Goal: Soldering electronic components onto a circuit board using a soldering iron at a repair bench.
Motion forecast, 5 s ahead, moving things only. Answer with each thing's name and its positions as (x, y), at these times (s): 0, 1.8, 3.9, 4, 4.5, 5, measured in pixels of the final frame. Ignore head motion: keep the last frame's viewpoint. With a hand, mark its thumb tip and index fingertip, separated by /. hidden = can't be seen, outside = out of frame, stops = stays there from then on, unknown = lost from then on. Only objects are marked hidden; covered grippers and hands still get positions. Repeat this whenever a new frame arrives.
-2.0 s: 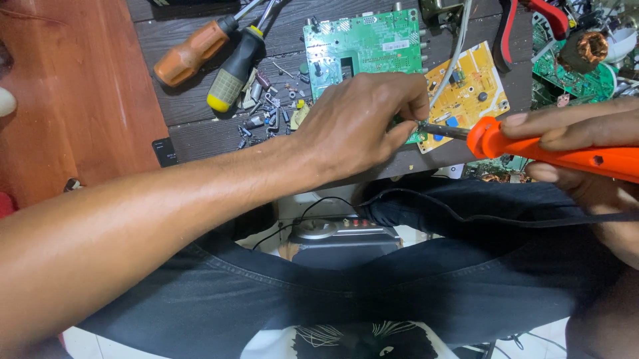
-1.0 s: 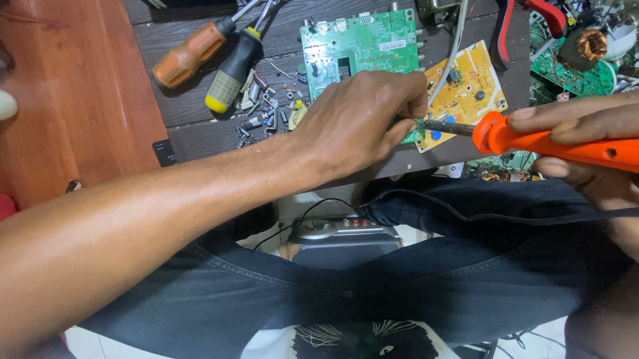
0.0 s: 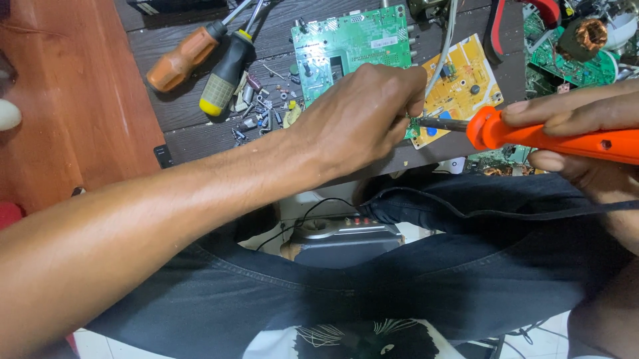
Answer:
orange soldering iron: (534, 136) (539, 134) hidden (600, 57) (602, 63) (578, 68)
left hand: (391, 112)/(402, 115) (402, 94)/(389, 102) (264, 111)/(272, 109) (266, 112)/(275, 110) (269, 103)/(261, 99) (331, 101)/(336, 102)

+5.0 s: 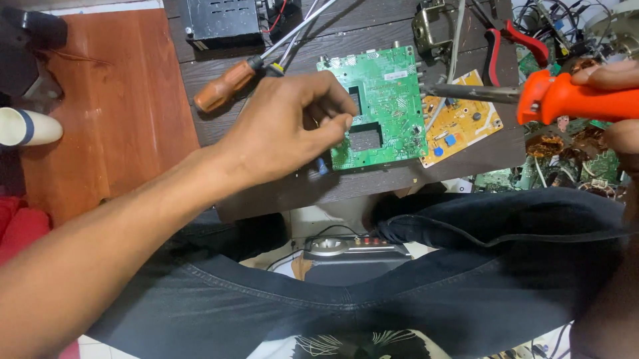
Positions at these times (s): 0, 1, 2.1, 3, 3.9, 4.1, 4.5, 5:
orange soldering iron: (569, 100) (560, 139) (556, 141) (566, 108) (557, 97) (555, 99) (550, 98) (549, 93)
left hand: (347, 118)/(351, 119) (407, 152)/(407, 150) (399, 151)/(402, 148) (393, 113)/(393, 112) (407, 119)/(405, 117) (410, 117)/(408, 115) (411, 118)/(411, 115) (402, 110)/(397, 109)
right hand: (586, 105)/(565, 90) (540, 146)/(570, 117) (531, 153)/(552, 124) (545, 106)/(575, 83) (534, 95)/(569, 74) (528, 97)/(562, 76) (530, 97)/(565, 74) (535, 89)/(565, 66)

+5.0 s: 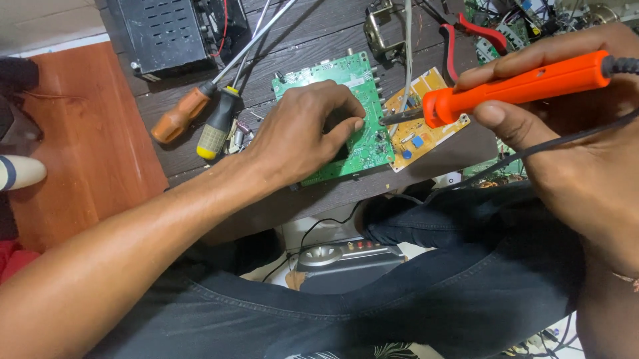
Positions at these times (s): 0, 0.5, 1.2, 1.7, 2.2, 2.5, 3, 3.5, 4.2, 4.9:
orange soldering iron: (492, 95) (462, 92) (441, 97) (437, 98) (435, 103) (434, 108) (446, 104) (438, 104) (431, 110) (437, 107)
left hand: (360, 120)/(357, 118) (346, 115)/(345, 115) (348, 119)/(345, 118) (347, 118)/(345, 118) (347, 118)/(343, 119) (347, 118)/(342, 121) stops
right hand: (478, 92)/(503, 66) (448, 92)/(475, 60) (427, 99)/(449, 67) (424, 99)/(448, 72) (423, 107)/(441, 81) (423, 117)/(435, 86) (429, 105)/(453, 79) (422, 101)/(442, 81) (415, 110)/(435, 86) (424, 113)/(443, 81)

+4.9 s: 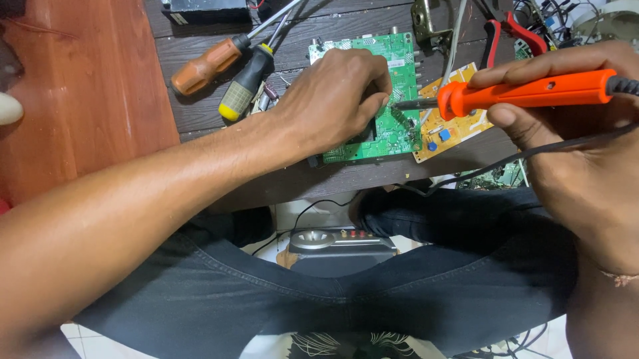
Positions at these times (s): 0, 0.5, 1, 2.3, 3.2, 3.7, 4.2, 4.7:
left hand: (384, 94)/(378, 100) (386, 96)/(379, 101) (386, 97)/(379, 101) (384, 95)/(380, 100) (381, 99)/(388, 100) (388, 101)/(391, 96) (372, 89)/(379, 91) (375, 91)/(377, 99)
right hand: (490, 98)/(520, 67) (490, 96)/(521, 67) (499, 83)/(522, 60) (497, 94)/(508, 74) (500, 97)/(512, 77) stops

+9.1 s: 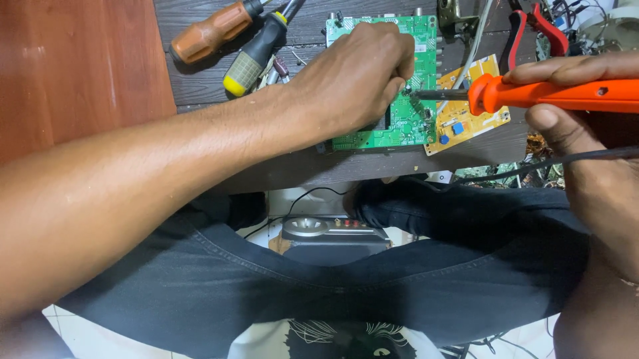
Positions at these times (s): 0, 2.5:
orange soldering iron: (537, 94) outside
right hand: (537, 99)/(553, 70) outside/(622, 11)

